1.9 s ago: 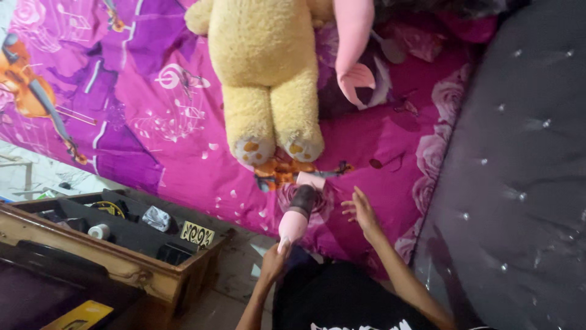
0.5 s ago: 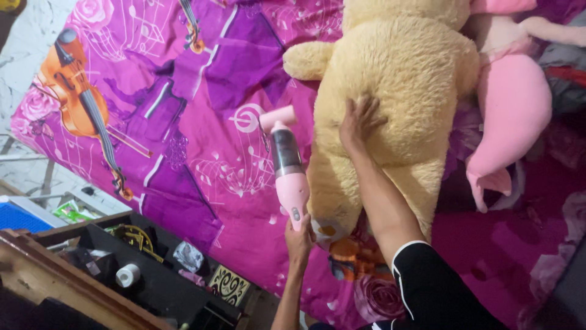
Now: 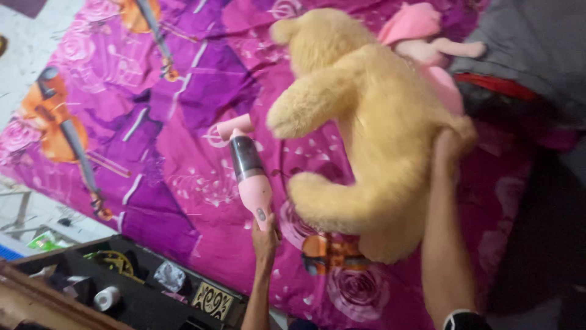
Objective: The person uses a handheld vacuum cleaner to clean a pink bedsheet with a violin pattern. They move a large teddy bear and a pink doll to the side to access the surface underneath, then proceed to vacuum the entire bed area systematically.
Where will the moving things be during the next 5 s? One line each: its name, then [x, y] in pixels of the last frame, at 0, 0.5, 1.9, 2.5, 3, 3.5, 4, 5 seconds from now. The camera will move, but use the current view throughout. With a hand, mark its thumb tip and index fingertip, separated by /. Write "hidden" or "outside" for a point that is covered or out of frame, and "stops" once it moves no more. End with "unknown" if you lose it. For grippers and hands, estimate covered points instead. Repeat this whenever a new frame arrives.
pink handheld vacuum cleaner: [252, 179] [348, 188] [482, 195] [399, 204] [306, 207] [316, 205] [316, 186] [473, 171]
large yellow teddy bear: [389, 124] [453, 207] [533, 172] [509, 176] stops
pink mermaid plush doll: [438, 81] [438, 81] [438, 81] [438, 81] [438, 81] [426, 86] [412, 81] outside
left hand: [273, 216]/[272, 221] [370, 204]/[366, 193] [475, 242]/[468, 239] [397, 254]/[393, 251] [311, 243]/[310, 245] [318, 237]/[314, 229] [322, 227]/[319, 228] [461, 227]/[455, 226]
right hand: [438, 122]/[449, 113] [533, 176]/[568, 168] outside [442, 175]/[455, 168] [371, 180]/[396, 163] [409, 102]/[428, 79] [405, 90]/[418, 77] outside

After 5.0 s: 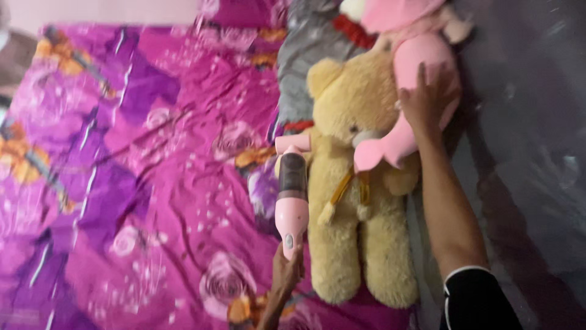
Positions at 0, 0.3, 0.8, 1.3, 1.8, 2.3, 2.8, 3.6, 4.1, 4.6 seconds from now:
pink handheld vacuum cleaner: [292, 198] [255, 261] [237, 299] [232, 288] [242, 263] [236, 285] [273, 280] [288, 257] [288, 249] [280, 270]
pink mermaid plush doll: [424, 62] [378, 155] stops
folded purple floral blanket: [264, 192] [264, 192] [272, 197] [297, 194] [293, 219] [325, 234] [363, 247] stops
left hand: [298, 246]/[299, 246] [258, 298]/[267, 306] outside [229, 325]/outside [242, 298]/[248, 306] [235, 324]/[240, 327] [274, 321]/[276, 324] [293, 289]/[292, 287] [290, 277]/[299, 283] [273, 305]/[275, 293]
right hand: [401, 90]/[421, 65] [303, 219]/[312, 207] [272, 236]/[283, 208] [329, 224]/[327, 206] [292, 250]/[285, 221] [321, 252]/[325, 236] [330, 258]/[344, 237] [311, 314]/[321, 297] [284, 283]/[298, 269] [275, 308]/[292, 290]

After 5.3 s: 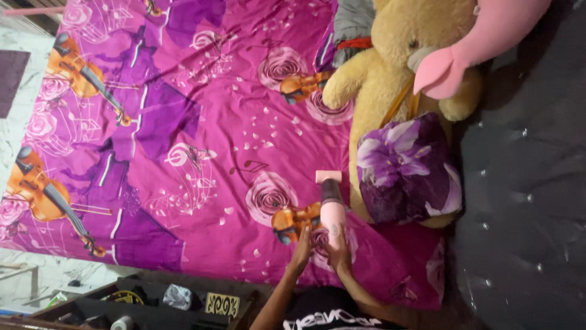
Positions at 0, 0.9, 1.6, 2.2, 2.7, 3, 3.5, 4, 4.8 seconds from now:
pink handheld vacuum cleaner: [331, 204] [316, 233] [317, 228] [309, 218] [302, 232] [302, 184] [303, 238] [294, 187] [264, 183]
left hand: [308, 221]/[311, 214] [276, 227]/[287, 226] [281, 245]/[288, 246] [271, 248]/[277, 248] [241, 243]/[250, 245] [227, 237]/[236, 239] [271, 249]/[277, 250] [259, 249]/[267, 250] [210, 228]/[222, 231]
right hand: [325, 231]/[340, 213] [308, 268]/[323, 254] [316, 255]/[320, 256] [312, 235]/[315, 244] [300, 261]/[304, 269] [298, 210]/[306, 206] [308, 260]/[305, 282] [295, 206]/[296, 216] [254, 202]/[264, 210]

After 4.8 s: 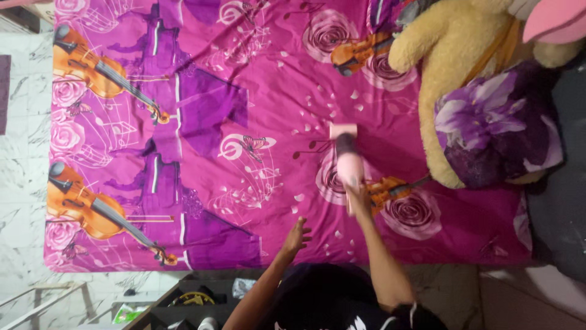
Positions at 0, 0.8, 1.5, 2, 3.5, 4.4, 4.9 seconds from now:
pink handheld vacuum cleaner: [348, 159] [361, 199] [353, 208] [336, 148] [310, 208] [300, 215] [336, 180]
left hand: [300, 215]/[306, 216] [329, 220]/[331, 221] [324, 217]/[331, 219] [304, 214]/[311, 214] [282, 219]/[293, 220] [273, 229]/[285, 230] [293, 199]/[302, 202]
right hand: [343, 181]/[350, 187] [363, 228]/[369, 227] [353, 236]/[360, 233] [332, 168]/[344, 161] [316, 239]/[326, 218] [303, 242]/[313, 219] [333, 205]/[348, 192]

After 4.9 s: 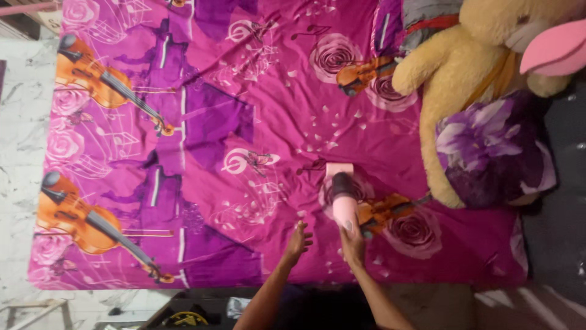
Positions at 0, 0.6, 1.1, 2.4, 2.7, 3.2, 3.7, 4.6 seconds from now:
pink handheld vacuum cleaner: [343, 199] [360, 109] [360, 64] [369, 110] [378, 160] [395, 101] [407, 188] [420, 164]
left hand: [301, 217]/[308, 220] [339, 148]/[330, 137] [338, 146]/[321, 130] [338, 148]/[320, 129] [339, 151]/[325, 130] [371, 202]/[349, 186] [368, 220]/[360, 211] [402, 202]/[394, 195]
right hand: [341, 224]/[355, 211] [361, 134]/[372, 121] [361, 82]/[372, 69] [372, 136]/[383, 126] [381, 187]/[390, 175] [396, 122]/[405, 110] [408, 209]/[419, 197] [421, 187]/[430, 176]

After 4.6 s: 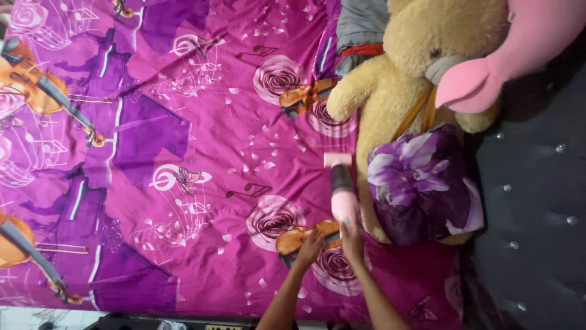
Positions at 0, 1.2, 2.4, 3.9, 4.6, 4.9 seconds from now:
pink handheld vacuum cleaner: [342, 193] [357, 208] [356, 213] [352, 287] [386, 304] [402, 297]
left hand: [324, 232]/[321, 223] [349, 230]/[345, 225] [348, 272]/[346, 266] [308, 298]/[314, 298] [357, 310]/[354, 307] [400, 320]/[398, 315]
right hand: [340, 218]/[353, 207] [356, 238]/[364, 222] [357, 241]/[369, 225] [342, 312]/[351, 295] outside/[394, 310] [406, 326]/[409, 310]

